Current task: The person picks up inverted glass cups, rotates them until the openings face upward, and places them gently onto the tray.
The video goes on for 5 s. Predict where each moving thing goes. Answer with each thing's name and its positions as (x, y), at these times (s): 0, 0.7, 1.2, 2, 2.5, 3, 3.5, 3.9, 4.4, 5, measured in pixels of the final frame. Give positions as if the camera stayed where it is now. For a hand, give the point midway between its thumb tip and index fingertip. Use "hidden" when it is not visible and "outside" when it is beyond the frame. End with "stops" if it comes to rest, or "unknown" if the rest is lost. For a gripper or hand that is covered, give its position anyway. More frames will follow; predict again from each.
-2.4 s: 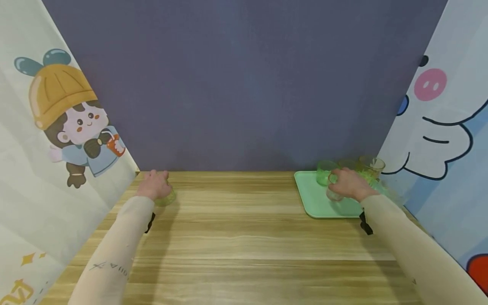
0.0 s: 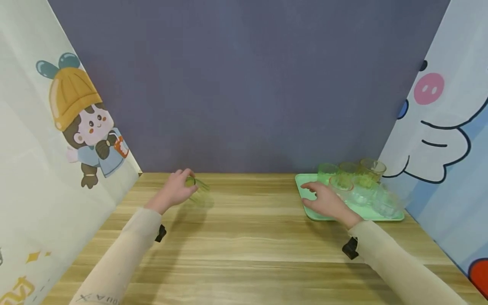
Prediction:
tall green glass cup: (199, 191) (208, 192) (214, 194) (223, 193) (231, 194) (240, 195) (244, 198) (248, 199) (255, 203) (257, 205)
left hand: (197, 182) (208, 186) (214, 188) (221, 186) (225, 186) (231, 188) (235, 190) (239, 193) (245, 197) (249, 200)
right hand: (304, 193) (299, 198) (297, 199) (294, 197) (289, 195) (285, 197) (280, 197) (277, 197) (273, 199) (271, 200)

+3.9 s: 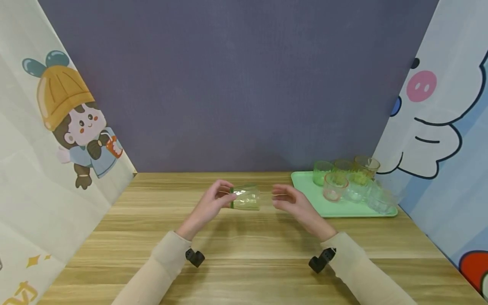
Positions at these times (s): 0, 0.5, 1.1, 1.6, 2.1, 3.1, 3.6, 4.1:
tall green glass cup: (246, 198) (253, 202) (255, 204) (258, 204) (262, 204) (291, 202) (310, 201) (321, 200)
left hand: (236, 192) (243, 196) (246, 199) (248, 200) (255, 201) (268, 202) (276, 201) (284, 194)
right hand: (275, 195) (270, 197) (268, 198) (270, 199) (274, 197) (299, 196) (314, 195) (323, 195)

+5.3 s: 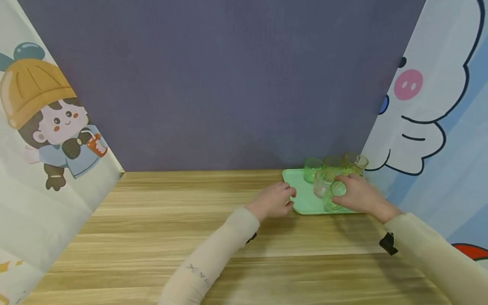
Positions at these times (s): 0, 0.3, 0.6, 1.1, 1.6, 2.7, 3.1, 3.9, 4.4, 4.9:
tall green glass cup: (335, 197) (338, 197) (339, 193) (339, 185) (338, 185) (336, 184) (337, 195) (337, 195) (336, 196) hidden
left hand: (296, 202) (299, 206) (302, 206) (305, 202) (304, 204) (304, 204) (303, 214) (303, 214) (301, 213) (287, 206)
right hand: (337, 189) (340, 190) (342, 186) (341, 178) (340, 177) (336, 178) (337, 189) (339, 189) (334, 191) (320, 194)

